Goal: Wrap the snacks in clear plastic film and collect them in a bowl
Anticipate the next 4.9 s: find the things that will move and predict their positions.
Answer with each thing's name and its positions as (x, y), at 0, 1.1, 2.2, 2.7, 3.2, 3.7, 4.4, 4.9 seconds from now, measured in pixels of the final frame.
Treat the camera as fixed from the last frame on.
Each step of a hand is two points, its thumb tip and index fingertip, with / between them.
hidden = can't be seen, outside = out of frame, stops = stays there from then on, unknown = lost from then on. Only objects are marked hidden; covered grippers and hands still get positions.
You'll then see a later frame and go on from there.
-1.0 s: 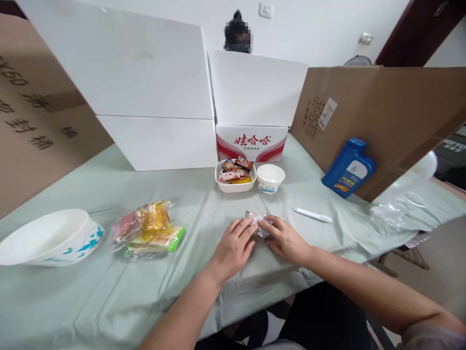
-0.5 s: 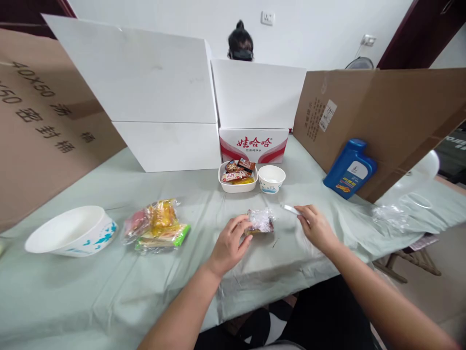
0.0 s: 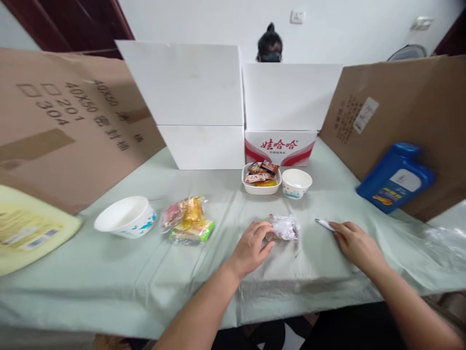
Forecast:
white pen-shaped cutter: (331, 227) (341, 232) stops
bunch of brown chocolate bars: (281, 230) (269, 222) (279, 227) (275, 231) (278, 232) (269, 159) (272, 170) (272, 170)
clear plastic film: (283, 228) (270, 221) (279, 229) (275, 232) (272, 240) (279, 240) (280, 239) (281, 249)
left hand: (271, 242)/(275, 232) (231, 216)/(224, 212) (274, 251)/(286, 241) (275, 277)/(273, 279) (266, 262)/(261, 238) (280, 267)/(273, 253) (250, 273)/(253, 266) (252, 271)/(250, 278)
right hand: (334, 231)/(327, 224) (324, 215)/(320, 211) (322, 218)/(317, 214) (283, 229)/(284, 218) (280, 240)/(278, 220) (268, 166)/(271, 157) (300, 262)/(289, 236) (332, 286)/(322, 282)

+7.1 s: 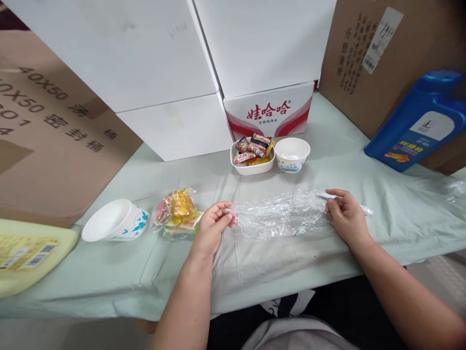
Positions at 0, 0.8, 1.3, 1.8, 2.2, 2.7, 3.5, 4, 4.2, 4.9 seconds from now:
clear plastic film: (280, 215) (275, 217) (272, 217) (263, 221) (265, 223) (279, 226) (286, 223) (282, 222) (302, 233) (293, 235)
left hand: (234, 214)/(230, 205) (231, 217)/(234, 217) (230, 221)/(236, 213) (227, 226)/(231, 218) (239, 257)/(241, 253) (240, 249)/(244, 255) (244, 212)/(238, 208) (268, 232)/(267, 209) (270, 232)/(271, 217) (288, 278)/(302, 269)
right hand: (329, 199)/(326, 193) (320, 205)/(316, 205) (319, 212)/(308, 201) (291, 232)/(288, 205) (290, 235)/(288, 205) (326, 254)/(314, 238) (336, 223)/(334, 214) (307, 254)/(302, 224) (356, 255)/(341, 246) (285, 213)/(283, 214)

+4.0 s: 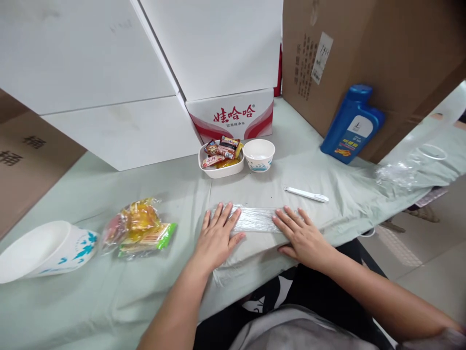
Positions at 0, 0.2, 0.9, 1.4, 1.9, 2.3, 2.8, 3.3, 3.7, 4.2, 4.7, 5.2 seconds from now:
clear plastic film: (255, 220) (273, 226) (264, 229) (264, 227) (257, 225) (260, 221) (260, 220) (254, 222) (255, 150) hidden hidden hidden
bunch of yellow snack packets: (141, 220) (141, 220) (141, 220) (141, 220) (141, 220) (141, 220) (141, 220) (141, 220) (141, 220) (141, 220) (176, 186) (253, 221)
clear plastic film: (141, 217) (141, 217) (141, 217) (141, 217) (141, 217) (141, 217) (141, 217) (141, 217) (141, 217) (141, 217) (173, 184) (250, 217)
left hand: (242, 231)/(240, 209) (243, 231)/(243, 216) (261, 271)/(274, 259) (247, 245)/(253, 233) (251, 239)/(257, 237) (251, 240)/(257, 241) (258, 243)/(264, 230) (248, 236)/(253, 233) (247, 235)/(249, 232) (230, 247)/(233, 241) (206, 245)/(208, 236) (246, 236)/(255, 229)
right hand: (279, 245)/(273, 218) (317, 237)/(305, 232) (256, 210)/(255, 211) (253, 208)/(255, 208) (269, 249)/(261, 234) (269, 228)/(261, 228) (263, 210)/(261, 209) (268, 228)/(259, 228) (260, 147)/(258, 149) (180, 191)/(181, 175) (186, 201)/(175, 169) (288, 209)/(279, 204)

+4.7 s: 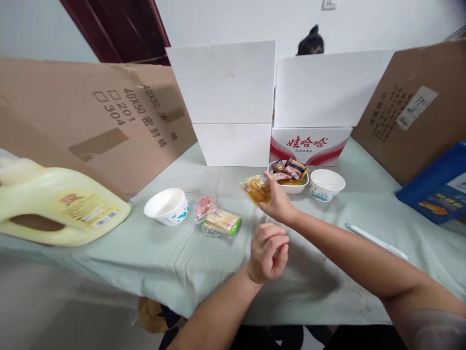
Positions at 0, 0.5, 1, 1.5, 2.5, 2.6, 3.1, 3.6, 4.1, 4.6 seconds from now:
white pen-shaped cutter: (376, 241) (376, 241) (326, 241) (383, 243) stops
bunch of yellow snack packets: (257, 189) (318, 243) (317, 247) (322, 247) (321, 237) (317, 236) (325, 248) (313, 245) (368, 191) (281, 176)
clear plastic film: (256, 187) (316, 239) (316, 243) (322, 245) (320, 235) (316, 235) (328, 255) (313, 251) (312, 246) (314, 248)
left hand: (283, 246)/(289, 239) (308, 255)/(319, 252) (305, 249)/(308, 244) (304, 252)/(315, 237) (300, 242)/(306, 232) (297, 239)/(301, 224) (304, 271)/(311, 277) (304, 275)/(308, 258) (304, 286)/(309, 250) (302, 288)/(305, 249)
right hand: (260, 203)/(260, 176) (356, 246)/(346, 238) (337, 246)/(321, 236) (330, 255)/(329, 226) (339, 255)/(331, 244) (329, 245)/(327, 231) (337, 259)/(336, 252) (317, 259)/(321, 243) (365, 198)/(370, 189) (289, 179)/(282, 172)

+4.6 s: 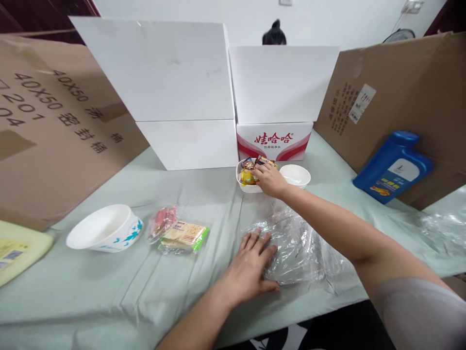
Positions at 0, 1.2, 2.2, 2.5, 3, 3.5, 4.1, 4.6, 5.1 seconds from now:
clear plastic film: (285, 247) (281, 239) (281, 239) (276, 237) (272, 237) (281, 238) (285, 237) (275, 237) (292, 241)
left hand: (275, 292)/(277, 250) (249, 238)/(247, 236) (251, 231)/(245, 239) (250, 233)/(246, 238) (236, 225)/(230, 230) (238, 228)/(236, 227) (267, 249)/(270, 232) (253, 242)/(252, 225) (247, 254)/(249, 259)
right hand: (258, 179)/(250, 172) (314, 226)/(311, 217) (313, 225)/(311, 227) (309, 222)/(306, 221) (309, 223)/(307, 220) (318, 224)/(318, 221) (321, 222)/(322, 218) (299, 268)/(296, 230) (348, 265)/(338, 262)

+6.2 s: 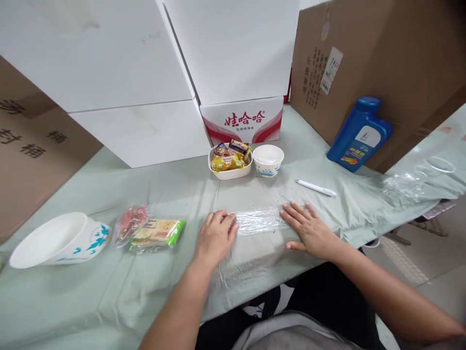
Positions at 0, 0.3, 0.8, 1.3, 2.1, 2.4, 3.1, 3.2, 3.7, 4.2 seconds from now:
clear plastic film: (258, 221) (278, 234) (263, 232) (264, 229) (259, 232) (263, 236) (257, 224) (255, 226) (261, 223) (255, 186)
left hand: (236, 223)/(237, 218) (241, 228)/(243, 222) (268, 275)/(283, 260) (269, 272)/(276, 251) (242, 233)/(254, 231) (251, 236)/(255, 235) (246, 235)/(255, 235) (244, 233)/(254, 231) (252, 235)/(258, 234) (238, 226)/(241, 227)
right hand: (284, 249)/(279, 214) (323, 244)/(311, 237) (279, 242)/(273, 246) (252, 209)/(254, 209) (262, 250)/(254, 228) (280, 259)/(265, 255) (256, 214)/(256, 214) (256, 216)/(256, 213) (263, 209)/(260, 207) (261, 192)/(255, 193)

